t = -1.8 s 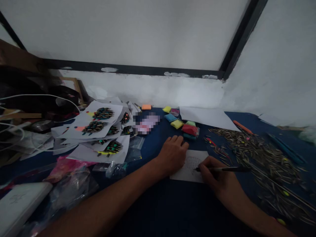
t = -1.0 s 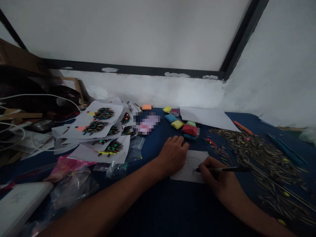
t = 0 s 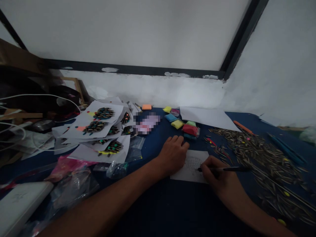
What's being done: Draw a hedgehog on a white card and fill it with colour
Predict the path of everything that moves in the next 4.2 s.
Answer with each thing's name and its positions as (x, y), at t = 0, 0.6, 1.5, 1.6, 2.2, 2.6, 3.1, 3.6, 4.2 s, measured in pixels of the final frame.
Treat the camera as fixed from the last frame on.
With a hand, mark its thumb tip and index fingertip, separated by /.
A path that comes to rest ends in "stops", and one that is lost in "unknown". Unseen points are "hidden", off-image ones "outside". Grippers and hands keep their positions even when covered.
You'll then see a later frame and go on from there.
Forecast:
black pen: (225, 169) (227, 168) (226, 168) (226, 168) (228, 168) (228, 168) (230, 165) (228, 166) (231, 165)

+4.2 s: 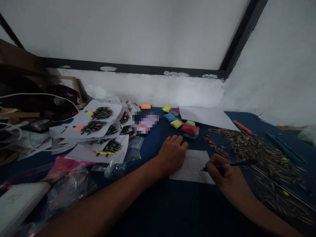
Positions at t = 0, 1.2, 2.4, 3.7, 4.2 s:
white card with hedgehog drawing: (192, 167) (192, 167) (192, 167) (196, 173) (192, 176)
black pen: (230, 165) (230, 164) (235, 156) (224, 170) hidden
left hand: (183, 150)/(185, 149) (183, 150)/(184, 149) (184, 150)/(184, 150) (178, 157)/(182, 158) (190, 122)/(194, 122)
right hand: (206, 162)/(210, 173) (206, 161)/(211, 173) (213, 154)/(218, 168) (226, 160)/(210, 153) (205, 169)/(190, 164)

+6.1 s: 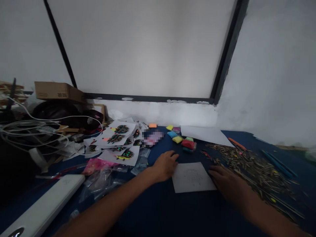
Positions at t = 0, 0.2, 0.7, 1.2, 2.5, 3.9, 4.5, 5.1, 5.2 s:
yellow clay packet: (177, 140) (177, 140) (177, 140) (177, 140) (177, 140) hidden (193, 138) (188, 152) (188, 152)
red clay packet: (188, 144) (188, 144) (188, 144) (188, 144) (178, 149) (181, 151) (181, 151) hidden hidden
left hand: (176, 162)/(178, 156) (170, 163)/(177, 158) (186, 177)/(185, 165) (182, 162)/(182, 156) (178, 152)/(177, 147) (182, 152)/(178, 150) (183, 145)/(185, 141) (191, 155)/(188, 153) (192, 155)/(189, 155)
right hand: (219, 178)/(207, 175) (226, 176)/(213, 173) (197, 149)/(195, 147) (191, 145)/(192, 142) (194, 147)/(191, 147) unknown

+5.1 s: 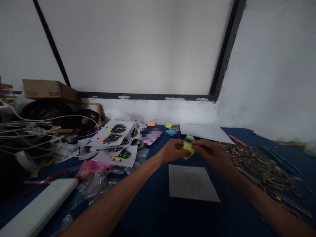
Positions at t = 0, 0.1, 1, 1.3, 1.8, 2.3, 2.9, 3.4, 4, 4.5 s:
yellow clay packet: (188, 150) (189, 151) (187, 153) (187, 152) (188, 151) (186, 152) (185, 154) (184, 155) (181, 152) (167, 173)
small piece of yellow clay: hidden hidden hidden hidden hidden hidden hidden (193, 155) (201, 149) (202, 161)
left hand: (192, 154)/(189, 151) (193, 154)/(189, 154) (195, 153)/(191, 155) (194, 154)/(190, 155) (195, 154)/(190, 156) (190, 153)/(189, 154) (193, 152)/(189, 156) (193, 154)/(190, 154) (187, 150)/(185, 151) (177, 168)/(176, 164)
right hand: (194, 146)/(191, 144) (194, 148)/(193, 148) (196, 150)/(194, 151) (195, 150)/(194, 151) (195, 151)/(195, 154) (193, 151)/(190, 150) (193, 154)/(188, 151) (193, 154)/(190, 153) (197, 150)/(199, 154) (201, 163)/(206, 168)

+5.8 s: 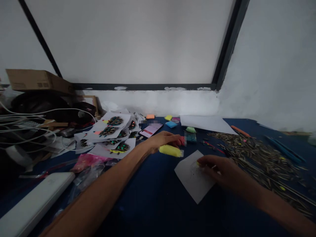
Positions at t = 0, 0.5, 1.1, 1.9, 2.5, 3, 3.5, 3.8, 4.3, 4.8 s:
white card with hedgehog drawing: (197, 175) (194, 178) (192, 168) stops
yellow clay packet: (170, 151) (174, 168) (175, 165) (178, 156) (179, 159) stops
small piece of yellow clay: (198, 164) (203, 147) (200, 144) (190, 170) (191, 172) (191, 170) (190, 172) (190, 170) (190, 173) (190, 173)
left hand: (185, 138)/(181, 148) (186, 160)/(185, 160) (182, 158)/(181, 158) (190, 150)/(187, 152) (188, 152)/(187, 152) (187, 153)/(187, 152) stops
right hand: (203, 165)/(196, 165) (207, 162)/(201, 148) (207, 155)/(199, 145) (203, 178)/(190, 175) (208, 184)/(191, 179) (205, 186)/(188, 176) (204, 189)/(188, 183) (202, 187)/(186, 174) (204, 184)/(190, 177) (202, 180)/(193, 176)

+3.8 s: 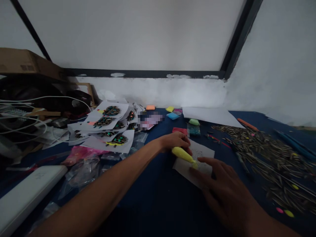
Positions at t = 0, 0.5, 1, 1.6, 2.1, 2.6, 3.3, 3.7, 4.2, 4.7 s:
right hand: (207, 184)/(190, 170) (210, 181)/(195, 174) (208, 177)/(197, 172) (204, 172)/(192, 163) (202, 169)/(189, 159) (205, 171)/(192, 164) (208, 176)/(196, 169) (210, 174)/(198, 168) (208, 174)/(195, 165) (203, 171)/(191, 163)

